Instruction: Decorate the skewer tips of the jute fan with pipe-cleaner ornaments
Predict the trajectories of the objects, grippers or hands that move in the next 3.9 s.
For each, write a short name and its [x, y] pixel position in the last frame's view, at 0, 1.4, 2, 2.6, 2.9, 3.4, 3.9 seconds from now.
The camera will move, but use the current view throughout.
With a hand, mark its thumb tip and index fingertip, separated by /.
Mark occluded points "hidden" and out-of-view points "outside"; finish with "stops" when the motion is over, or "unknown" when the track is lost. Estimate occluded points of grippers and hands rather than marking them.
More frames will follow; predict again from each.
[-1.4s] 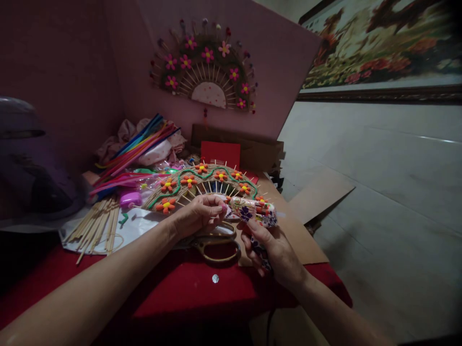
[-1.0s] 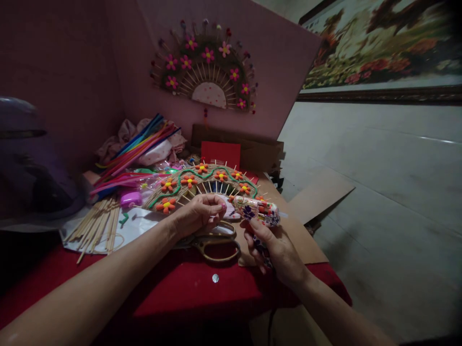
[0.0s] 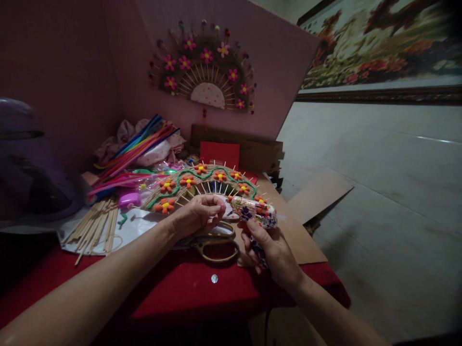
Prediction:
floral-patterned glue gun: [256, 214] [257, 217] [260, 215] [299, 205] [283, 227] [273, 223] [281, 229]
small pink pipe-cleaner ornament: [223, 209] [224, 208] [223, 208] [224, 207] [224, 207] [215, 192] [194, 173]
left hand: [224, 209]/[222, 211] [224, 208]/[223, 208] [224, 209]/[223, 209] [224, 209]/[223, 208] [224, 208]/[222, 209] [217, 193]/[215, 194] [195, 173]/[192, 174]
right hand: [249, 220]/[246, 246] [249, 223]/[246, 246] [253, 221]/[246, 240] [290, 214]/[289, 219] [290, 231]/[281, 218] [273, 217]/[268, 205] [212, 188]/[214, 189]

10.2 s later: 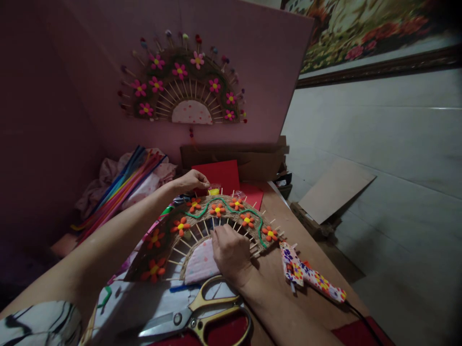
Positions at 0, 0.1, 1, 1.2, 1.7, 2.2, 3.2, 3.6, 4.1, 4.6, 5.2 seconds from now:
jute fan with orange flowers: [209, 224] [209, 224] [210, 224] [210, 224] [209, 224] [210, 224] [211, 224] [212, 224] [208, 229] [204, 237] [204, 237]
left hand: [210, 188]/[208, 188] [210, 188]/[208, 188] [209, 188]/[208, 188] [209, 188]/[208, 188] [209, 188]/[208, 188] [210, 188]/[209, 188] [206, 171]/[208, 172] [206, 183]/[209, 186] [201, 241]/[198, 255] [202, 261]/[196, 272] [221, 286]/[212, 294]

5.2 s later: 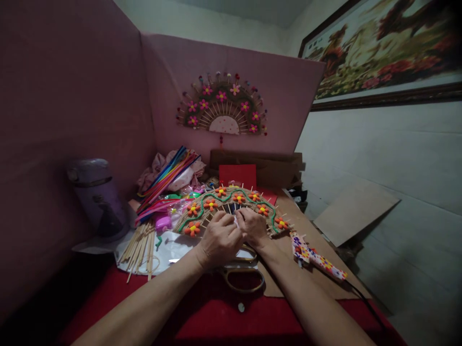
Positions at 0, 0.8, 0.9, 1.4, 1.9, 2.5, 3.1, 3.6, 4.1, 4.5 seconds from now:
right hand: [237, 211]/[238, 216] [238, 211]/[238, 216] [238, 213]/[237, 216] [239, 216]/[234, 218] [242, 217]/[236, 220] [238, 221]/[233, 225] stops

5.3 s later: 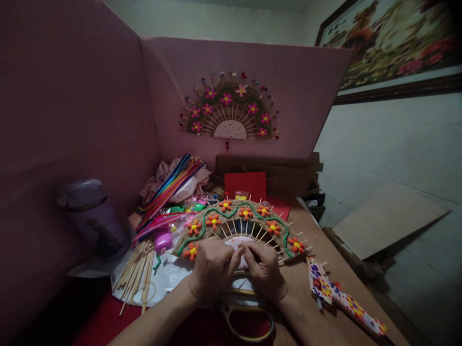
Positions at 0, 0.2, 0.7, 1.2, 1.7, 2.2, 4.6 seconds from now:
bundle of colorful pipe cleaners: [170, 188] [170, 188] [170, 188] [171, 182] [175, 179] [174, 177] [171, 177]
left hand: [240, 252]/[231, 266] [242, 251]/[233, 266] [225, 208]/[216, 226] [172, 169]/[169, 164] [178, 177]/[170, 175] [177, 175]/[175, 175] [175, 177]/[176, 183]
right hand: [243, 249]/[238, 252] [244, 249]/[238, 251] [242, 250]/[238, 254] [242, 250]/[238, 254] [241, 251]/[237, 257] [248, 202]/[245, 211] [182, 162]/[182, 163]

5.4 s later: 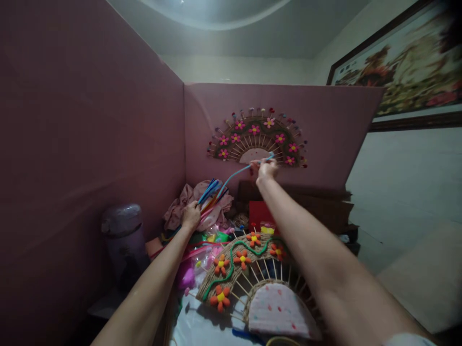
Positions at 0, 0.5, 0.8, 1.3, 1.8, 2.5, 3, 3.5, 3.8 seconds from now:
bundle of colorful pipe cleaners: [199, 207] [198, 214] [201, 226] stops
light blue pipe cleaner: hidden [358, 168] outside outside outside outside outside outside [281, 336]
left hand: [203, 205]/[199, 202] [215, 204]/[211, 197] [285, 265]/[283, 257] [284, 305]/[277, 306] [287, 325]/[280, 329] [283, 329]/[273, 340] [282, 326]/[281, 333] [259, 293]/[260, 295] [214, 250]/[212, 250]

